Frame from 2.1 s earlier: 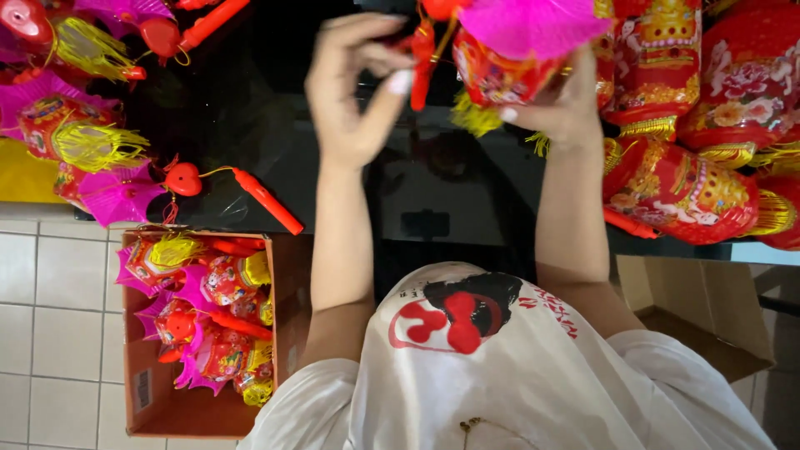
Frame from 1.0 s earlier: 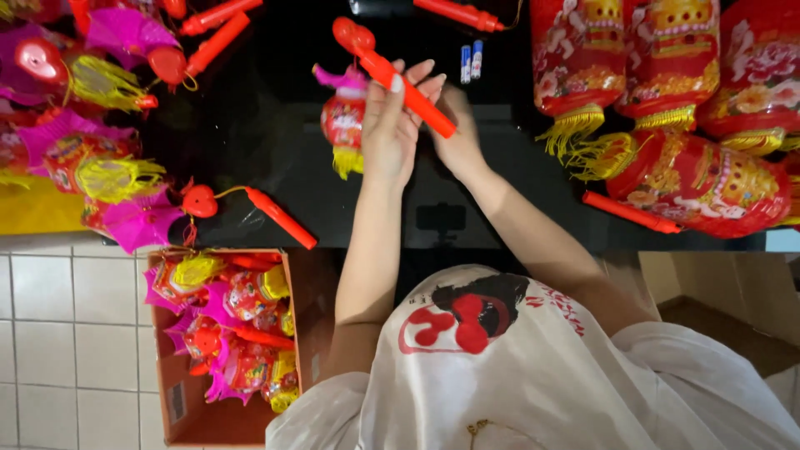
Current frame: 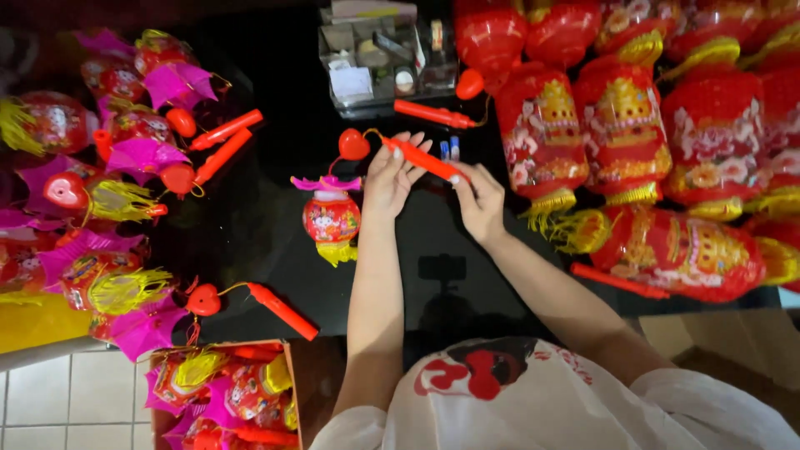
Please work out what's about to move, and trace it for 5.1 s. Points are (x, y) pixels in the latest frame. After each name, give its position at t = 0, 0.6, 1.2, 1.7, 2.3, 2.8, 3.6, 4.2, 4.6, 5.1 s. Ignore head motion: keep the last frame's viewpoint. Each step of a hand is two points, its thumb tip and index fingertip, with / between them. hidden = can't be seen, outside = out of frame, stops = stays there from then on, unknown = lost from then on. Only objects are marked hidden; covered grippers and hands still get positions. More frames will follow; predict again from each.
red plastic lantern handle tube: (421, 159) (418, 162) (419, 162) (423, 163) (423, 160) (420, 160) (415, 163) (421, 156) (394, 150) (401, 152)
left hand: (398, 151)/(408, 136) (387, 159)/(390, 139) (392, 159)/(397, 141) (392, 154)/(395, 136) (396, 152)/(397, 137) (392, 155)/(393, 138) (397, 155)/(399, 139) (392, 142)/(407, 141) (381, 141)/(388, 141) (388, 143)/(394, 148)
right hand: (456, 174)/(447, 162) (451, 173)/(443, 174) (456, 173)/(449, 182) (457, 175)/(449, 173) (456, 169)/(449, 160) (449, 176)/(447, 161) (449, 175)/(442, 167) (421, 177)/(433, 165) (416, 183)/(418, 167) (441, 163)/(452, 155)

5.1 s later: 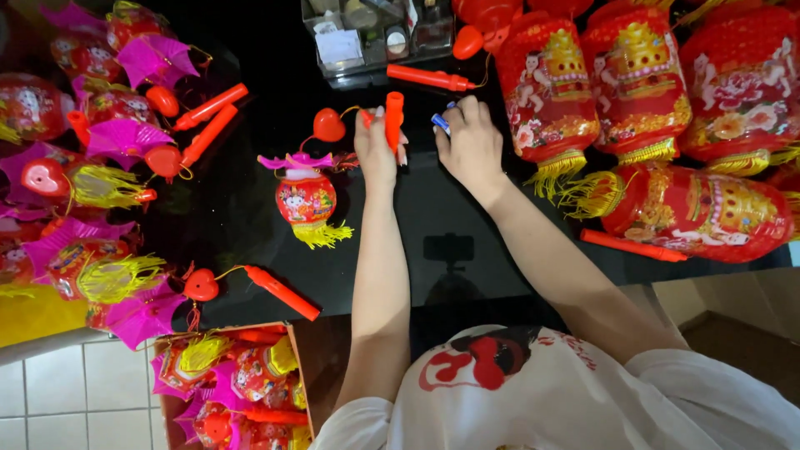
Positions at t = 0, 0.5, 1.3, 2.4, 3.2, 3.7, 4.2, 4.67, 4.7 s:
red plastic lantern handle tube: (394, 121) (420, 132) (422, 132) (412, 131) (424, 137) (422, 133) (420, 135) (430, 142) (428, 142)
blue and white AA battery: (440, 122) (453, 101) (450, 113) hidden hidden hidden hidden hidden hidden
blue and white AA battery: hidden hidden hidden (447, 123) (459, 112) (459, 106) (436, 121) hidden hidden
left hand: (380, 112)/(387, 117) (409, 117)/(406, 133) (408, 117)/(404, 132) (401, 113)/(404, 128) (415, 118)/(410, 134) (411, 116)/(406, 132) (409, 116)/(406, 132) (421, 121)/(422, 132) (421, 121)/(423, 132)
right hand: (437, 131)/(449, 121) (455, 106)/(472, 72) (452, 110)/(461, 88) (439, 116)/(433, 106) (440, 120)/(457, 100) (455, 107)/(465, 60) (441, 122)/(438, 112) (439, 128)/(425, 105) (440, 127)/(420, 105)

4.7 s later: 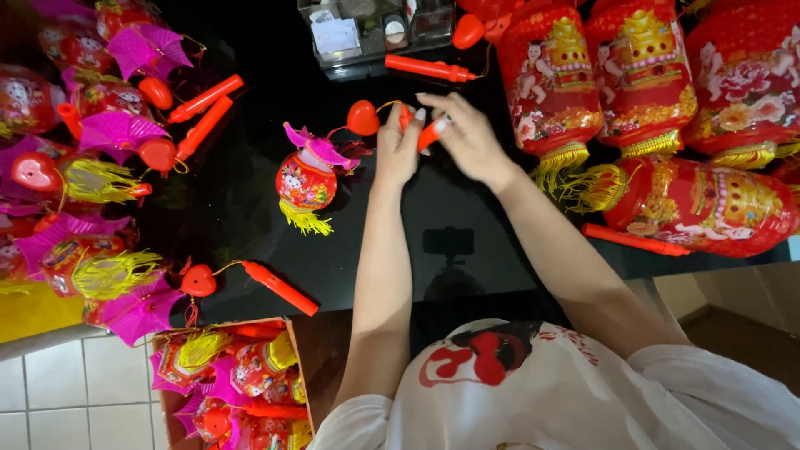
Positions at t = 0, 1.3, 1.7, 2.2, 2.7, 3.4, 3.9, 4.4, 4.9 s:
red plastic lantern handle tube: (428, 135) (420, 130) (423, 120) (420, 113) (424, 125) (427, 118) (434, 132) (429, 133) (425, 133)
left hand: (421, 113)/(423, 124) (376, 102)/(375, 82) (401, 101)/(399, 86) (406, 105)/(399, 88) (401, 106)/(406, 91) (412, 113)/(405, 89) (412, 117)/(407, 94) stops
right hand: (440, 120)/(420, 96) (414, 139)/(409, 113) (423, 129)/(421, 106) (428, 125)/(423, 107) (421, 140)/(427, 118) (430, 129)/(427, 111) (440, 121)/(424, 134) (432, 125)/(425, 124) (426, 131)/(418, 123)

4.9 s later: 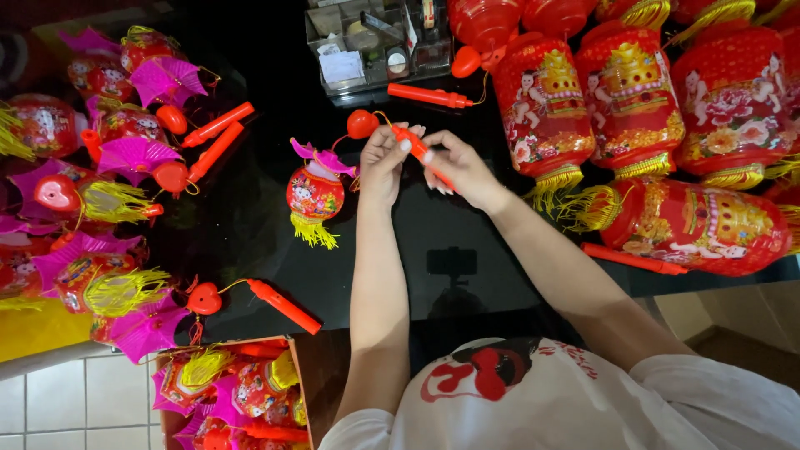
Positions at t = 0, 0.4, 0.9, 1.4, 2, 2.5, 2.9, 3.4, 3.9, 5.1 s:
left hand: (412, 140)/(407, 124) (413, 143)/(409, 130) (414, 141)/(404, 132) (413, 143)/(420, 124) stops
right hand: (426, 154)/(419, 147) (433, 150)/(418, 161) (424, 160)/(416, 155) (420, 160)/(415, 170) (425, 156)/(424, 178) stops

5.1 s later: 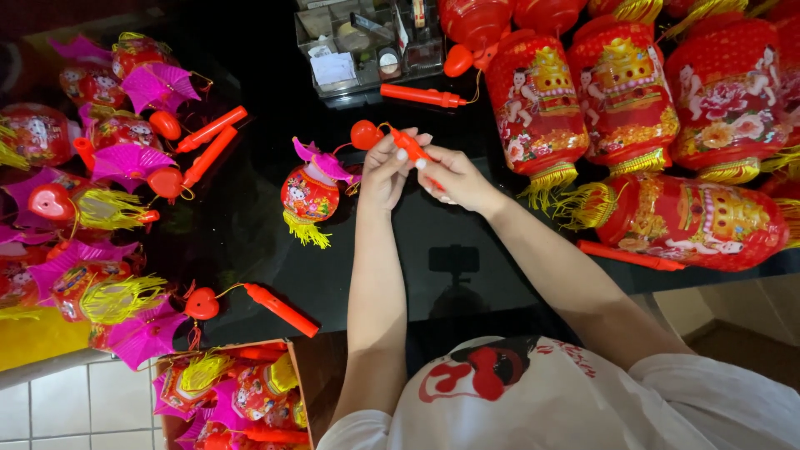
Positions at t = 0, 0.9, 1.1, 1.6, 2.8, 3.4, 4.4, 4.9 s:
small round red lantern with pink roof and yellow tassel: (309, 194) (309, 194) (309, 194) (379, 191) (436, 202) (453, 228) (429, 172) (425, 192)
red plastic lantern handle tube: (418, 157) (443, 156) (450, 162) (470, 158) (471, 164) (506, 226) (476, 148) (476, 165)
left hand: (406, 151)/(413, 127) (430, 153)/(427, 128) (424, 194)/(401, 156) (398, 199)/(358, 167) (440, 223)/(411, 177) (451, 254)/(432, 221) (387, 184)/(390, 155) (391, 186)/(409, 172)
right hand: (417, 160)/(418, 174) (446, 173)/(444, 167) (459, 179)/(455, 174) (471, 167)/(464, 168) (466, 184)/(461, 172) (511, 239)/(481, 222) (480, 164)/(467, 147) (476, 174)/(462, 161)

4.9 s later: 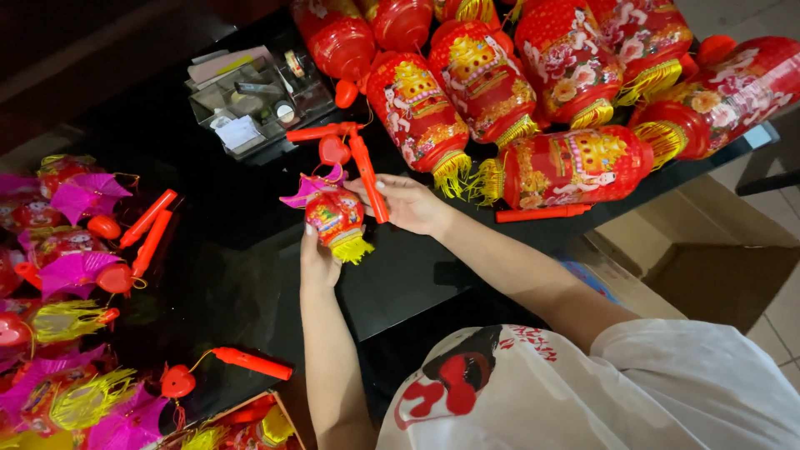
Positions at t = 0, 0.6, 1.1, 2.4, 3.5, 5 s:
small round red lantern with pink roof and yellow tassel: (334, 214) (335, 223) (331, 252) (264, 197) stops
red plastic lantern handle tube: (369, 177) (377, 202) (396, 226) (376, 196) (367, 201) (342, 193)
left hand: (309, 219)/(326, 201) (367, 248)/(323, 207) (365, 262)/(317, 217) (352, 186)/(358, 168) (343, 192)/(350, 170) (307, 193)/(309, 175)
right hand: (371, 185)/(356, 178) (371, 215)/(363, 204) (379, 237)/(379, 229) (367, 179)/(363, 197) (357, 197)/(352, 196) (365, 190)/(364, 212)

